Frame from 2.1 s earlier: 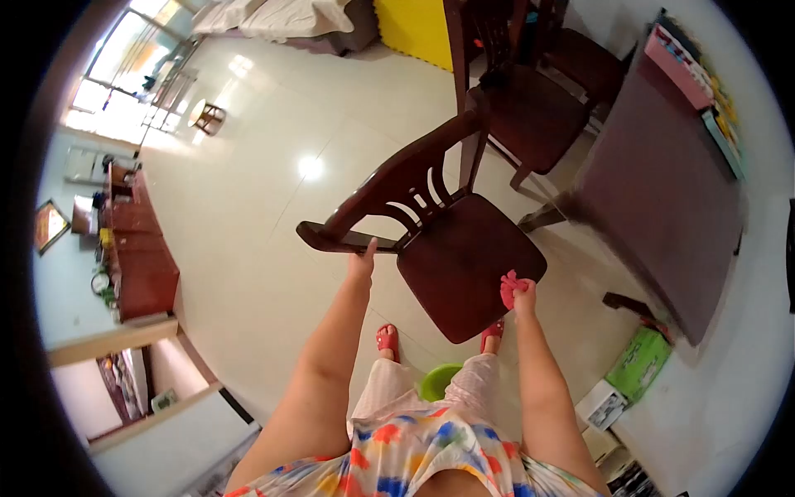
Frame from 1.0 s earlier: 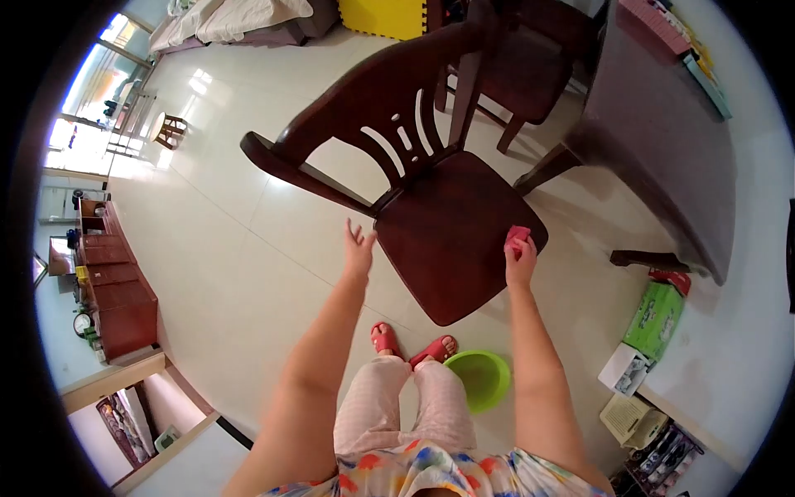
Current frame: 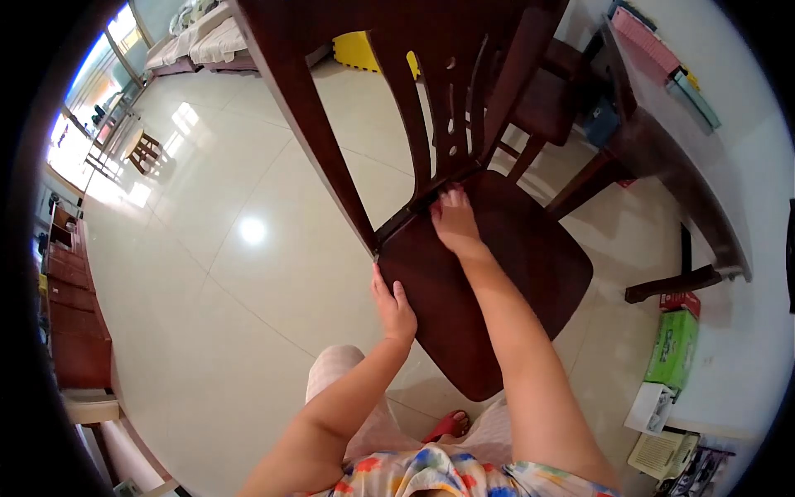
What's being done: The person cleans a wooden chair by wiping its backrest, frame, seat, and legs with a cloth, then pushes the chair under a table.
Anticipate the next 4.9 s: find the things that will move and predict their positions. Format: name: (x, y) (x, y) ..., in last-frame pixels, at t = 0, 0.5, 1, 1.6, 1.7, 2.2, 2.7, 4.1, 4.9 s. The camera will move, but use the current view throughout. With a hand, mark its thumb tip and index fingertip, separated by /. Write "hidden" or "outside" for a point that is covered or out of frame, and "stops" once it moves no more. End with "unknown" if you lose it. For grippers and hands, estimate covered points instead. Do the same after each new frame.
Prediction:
pink cleaning cloth: (448, 196) (407, 273) (534, 216) (548, 289) (523, 302) (501, 301) (495, 254) (460, 340) (393, 216)
right hand: (434, 206)/(440, 186) (416, 292)/(404, 276) (529, 219)/(533, 201) (541, 302)/(552, 276) (516, 319)/(525, 291) (501, 318)/(498, 298) (490, 270)/(490, 246) (464, 361)/(456, 338) (392, 228)/(390, 207)

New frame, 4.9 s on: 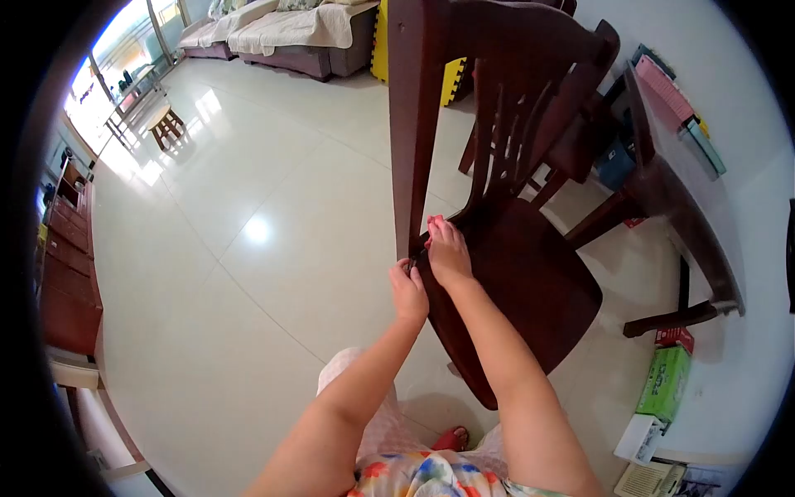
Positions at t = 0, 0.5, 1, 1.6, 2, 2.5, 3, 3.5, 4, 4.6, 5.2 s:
pink cleaning cloth: (434, 229) (495, 216) (507, 200) (514, 188) (557, 78) (501, 82) (473, 196) (532, 128) (516, 181) (467, 217) (372, 2)
left hand: (414, 270)/(406, 262) (419, 262)/(400, 251) (416, 261)/(400, 252) (419, 262)/(403, 251) (418, 264)/(401, 253) (419, 261)/(401, 252) (417, 259)/(401, 250) (417, 261)/(401, 252) (417, 258)/(401, 248) (417, 260)/(400, 250) (428, 216)/(392, 178)
right hand: (432, 240)/(432, 220) (491, 225)/(496, 208) (503, 204)/(510, 196) (515, 180)/(524, 167) (550, 72)/(566, 65) (480, 94)/(496, 72) (466, 209)/(468, 201) (520, 139)/(540, 116) (499, 190)/(525, 169) (463, 213)/(476, 195) (397, 57)/outside

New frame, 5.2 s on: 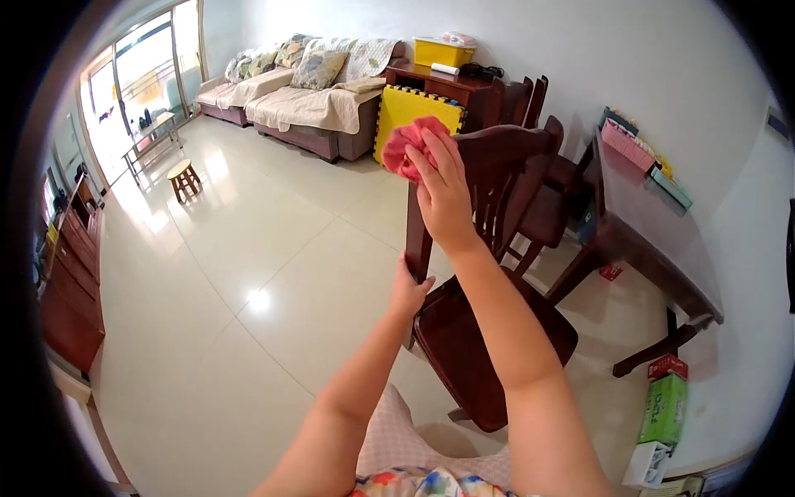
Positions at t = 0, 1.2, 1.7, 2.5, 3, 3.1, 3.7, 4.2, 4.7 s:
pink cleaning cloth: (412, 148) (412, 259) (419, 318) (516, 233) (516, 122) (541, 127) (528, 185) (494, 259) (473, 288)
left hand: (433, 280)/(405, 252) (394, 291)/(388, 269) (402, 318)/(395, 301) (435, 322)/(410, 302) (435, 323)/(409, 304) (436, 324)/(409, 304) (437, 321)/(410, 303) stops
right hand: (423, 180)/(412, 149) (405, 277)/(404, 254) (415, 323)/(413, 324) (514, 241)/(518, 225) (520, 132)/(515, 120) (543, 136)/(538, 124) (522, 200)/(522, 182) (489, 265)/(487, 257) (476, 307)/(466, 297)

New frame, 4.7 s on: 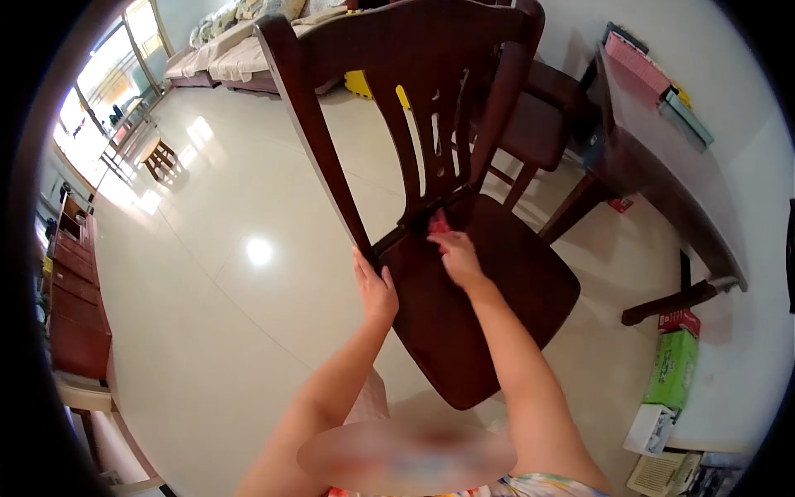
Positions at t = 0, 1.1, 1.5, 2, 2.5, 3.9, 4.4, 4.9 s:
dark wooden chair: (450, 251) (450, 252) (456, 244) (457, 236) (459, 222) (463, 221) (449, 207) (463, 221)
pink cleaning cloth: (439, 226) (478, 296) (430, 318) (470, 310) (483, 263) (409, 219) (381, 41) (396, 187)
left hand: (385, 268)/(354, 250) (381, 268)/(351, 242) (379, 242)/(361, 230) (384, 261)/(355, 245) (370, 223)/(387, 214) (351, 213)/(383, 203) (357, 210)/(387, 204) (354, 205)/(390, 202)
right hand: (444, 250)/(430, 238) (446, 328)/(462, 303) (422, 354)/(416, 326) (485, 346)/(463, 324) (495, 286)/(486, 263) (378, 238)/(373, 234) (383, 37)/(381, 31) (372, 199)/(366, 171)

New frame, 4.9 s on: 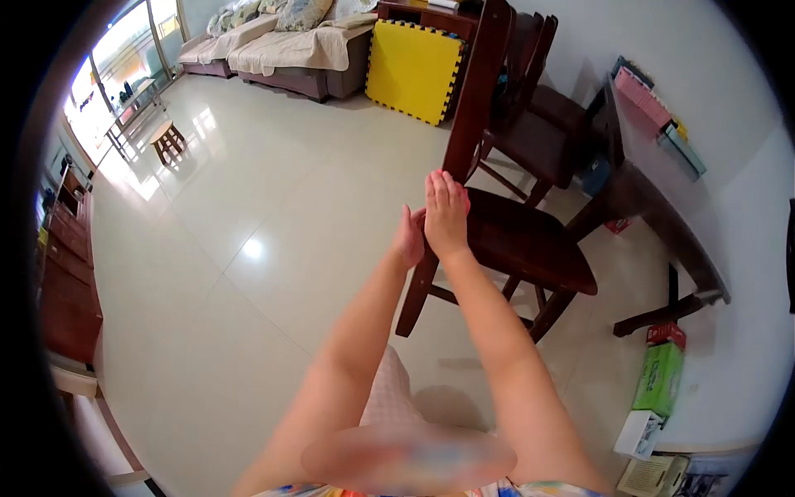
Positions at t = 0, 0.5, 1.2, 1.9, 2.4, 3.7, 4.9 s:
pink cleaning cloth: (455, 193) (429, 290) (489, 266) (533, 313) (440, 287) (537, 349) (493, 284)
left hand: (404, 206)/(434, 206) (394, 252)/(418, 254) (425, 251)/(419, 253) (427, 256)/(419, 256) (427, 256)/(425, 258) (420, 254)/(422, 253) (418, 258)/(421, 256)
right hand: (431, 201)/(430, 175) (414, 303)/(405, 287) (498, 282)/(489, 266) (526, 325)/(530, 310) (432, 296)/(435, 283) (540, 347)/(546, 342) (499, 292)/(502, 288)

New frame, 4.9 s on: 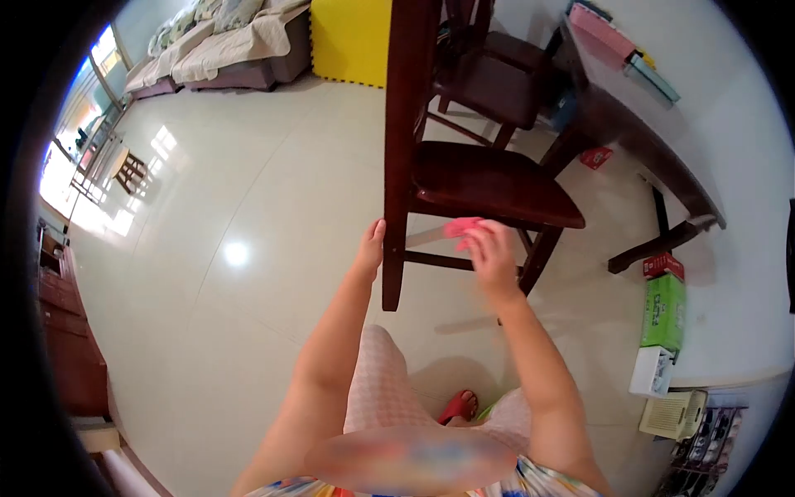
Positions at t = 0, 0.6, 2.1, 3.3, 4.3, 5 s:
dark wooden chair: (460, 180) (465, 174) (414, 152) (357, 158) (298, 172) (314, 195)
pink cleaning cloth: (463, 231) (563, 202) (427, 226) (457, 194) (389, 202) (425, 241)
left hand: (382, 220)/(387, 218) (395, 192)/(388, 192) (415, 177)/(391, 163) (304, 161)/(300, 176) (301, 197)/(306, 213) (314, 227)/(313, 224)
right hand: (472, 239)/(474, 233) (565, 199)/(573, 199) (430, 227)/(429, 216) (464, 190)/(465, 176) (406, 175)/(394, 154) (392, 180)/(379, 198)

